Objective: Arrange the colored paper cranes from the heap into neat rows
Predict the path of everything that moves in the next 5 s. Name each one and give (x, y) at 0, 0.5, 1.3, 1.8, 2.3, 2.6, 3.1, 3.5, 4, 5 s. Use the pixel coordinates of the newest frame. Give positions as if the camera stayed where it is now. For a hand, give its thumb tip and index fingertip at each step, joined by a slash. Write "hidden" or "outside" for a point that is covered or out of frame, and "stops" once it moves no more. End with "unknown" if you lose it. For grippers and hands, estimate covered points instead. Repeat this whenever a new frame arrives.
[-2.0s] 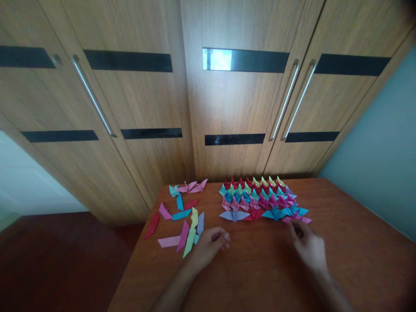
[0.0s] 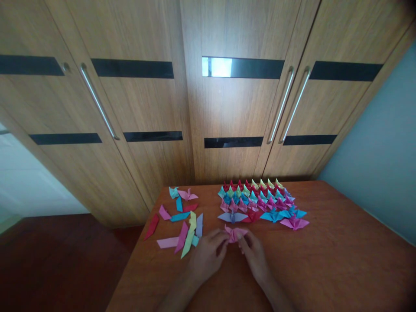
pink paper crane: (235, 234) (237, 243) (233, 248) (234, 244) (232, 234) (229, 230) (234, 238) (257, 235) (271, 228) (273, 227)
left hand: (226, 242)/(234, 242) (225, 237)/(227, 230) (230, 248)/(232, 254) (226, 242)/(227, 250) (222, 237)/(221, 246) (223, 232)/(221, 244) (229, 241)/(229, 253) (230, 241)/(231, 253) (229, 239)/(230, 252) (228, 238)/(229, 250)
right hand: (238, 235)/(235, 240) (242, 237)/(242, 245) (237, 246)/(234, 253) (250, 241)/(253, 252) (258, 230)/(259, 243) (247, 238)/(247, 246) (240, 246)/(237, 250) (263, 245)/(263, 248) (277, 236)/(276, 235) (279, 235)/(278, 235)

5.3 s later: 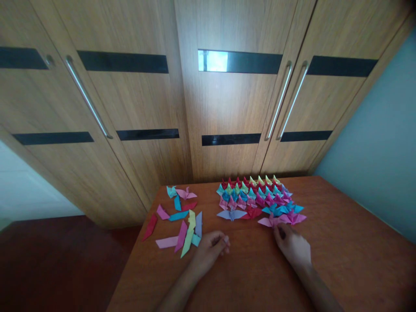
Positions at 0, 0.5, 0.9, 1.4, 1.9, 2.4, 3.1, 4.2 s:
mint green paper crane: (171, 192) (171, 192) (171, 192) (171, 192) (171, 192) (171, 192) (173, 193) (228, 226)
left hand: (228, 236)/(229, 248) (228, 237)/(229, 248) (229, 237)/(229, 247) (228, 238)/(228, 248) (227, 237)/(228, 246) (189, 208)/(191, 209) (172, 196)/(173, 194) (228, 246)/(236, 240)
right hand: (277, 229)/(277, 229) (277, 229)/(279, 232) (266, 230)/(266, 214) (262, 230)/(262, 212) (261, 231)/(261, 217) (249, 239)/(247, 242) (249, 239)/(246, 242) (236, 240)/(229, 229)

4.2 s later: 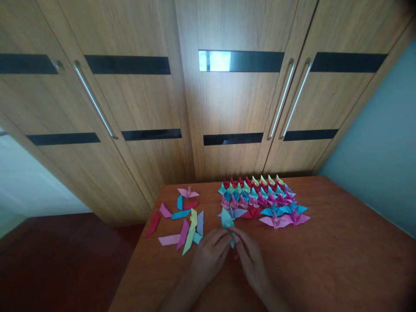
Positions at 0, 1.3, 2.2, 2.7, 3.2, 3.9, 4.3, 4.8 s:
mint green paper crane: (228, 224) (233, 247) (232, 234) (235, 236) (251, 227) (251, 225) stops
left hand: (229, 245)/(237, 239) (230, 246)/(230, 252) (225, 233)/(222, 244) (229, 237)/(227, 247) stops
right hand: (237, 238)/(230, 228) (240, 246)/(239, 254) (253, 233)/(254, 242) (241, 244)/(240, 248) (256, 234)/(257, 236) (258, 230)/(258, 232) stops

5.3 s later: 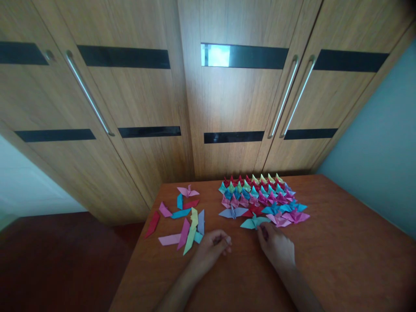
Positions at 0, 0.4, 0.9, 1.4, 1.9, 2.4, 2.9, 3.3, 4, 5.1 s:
pink paper crane: (188, 192) (188, 192) (190, 191) (197, 191) (204, 195) (224, 223) (233, 243) (238, 242) (231, 235) (232, 233)
left hand: (230, 238)/(230, 246) (188, 203)/(189, 201) (183, 190)/(182, 189) (192, 191)/(193, 188) (197, 195)/(202, 192) (215, 223)/(219, 218) (228, 245)/(229, 250) (224, 239)/(224, 245) (222, 232)/(222, 242) (224, 235)/(224, 244)
right hand: (261, 228)/(261, 229) (241, 236)/(242, 243) (236, 240)/(236, 249) (235, 240)/(236, 249) (235, 240)/(236, 249) (239, 235)/(236, 225) (238, 239)/(235, 248) (247, 236)/(246, 245) (249, 236)/(247, 238) (239, 241)/(236, 243)

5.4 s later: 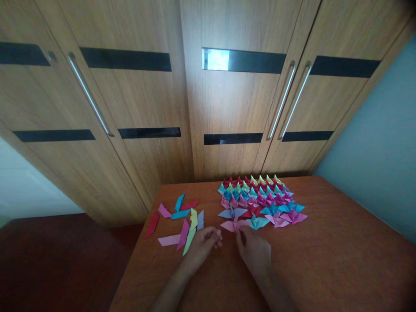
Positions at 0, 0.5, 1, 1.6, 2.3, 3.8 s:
pink paper crane: (235, 225) (232, 229) (228, 232) (233, 226) stops
light pink flat folded paper: (169, 240) (169, 240) (169, 240) (169, 240) (169, 240) (162, 229)
left hand: (221, 231)/(222, 241) (221, 232)/(222, 241) (218, 227)/(217, 237) (217, 227)/(218, 236) (217, 229)/(218, 237) (178, 239)/(185, 226)
right hand: (242, 232)/(241, 234) (238, 236)/(236, 240) (236, 238)/(234, 244) (239, 232)/(239, 238) (239, 232)/(238, 236) (229, 247)/(231, 257)

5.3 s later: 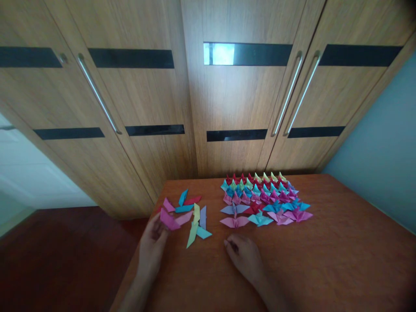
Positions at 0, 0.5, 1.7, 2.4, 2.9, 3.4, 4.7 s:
magenta flat folded paper: (169, 221) (170, 231) (232, 253) (251, 239) (248, 237) stops
light pink flat folded paper: (184, 219) (188, 228) (189, 220) stops
left hand: (170, 225)/(164, 211) (168, 234)/(166, 220) (229, 259)/(233, 245) (253, 273)/(258, 250) (264, 280)/(257, 252) (265, 279)/(258, 251) (185, 238)/(188, 227)
right hand: (228, 241)/(229, 250) (194, 224)/(193, 228) (235, 250)/(233, 245) (260, 242)/(255, 237) (263, 238)/(259, 233) (263, 236)/(260, 229) (243, 252)/(235, 252)

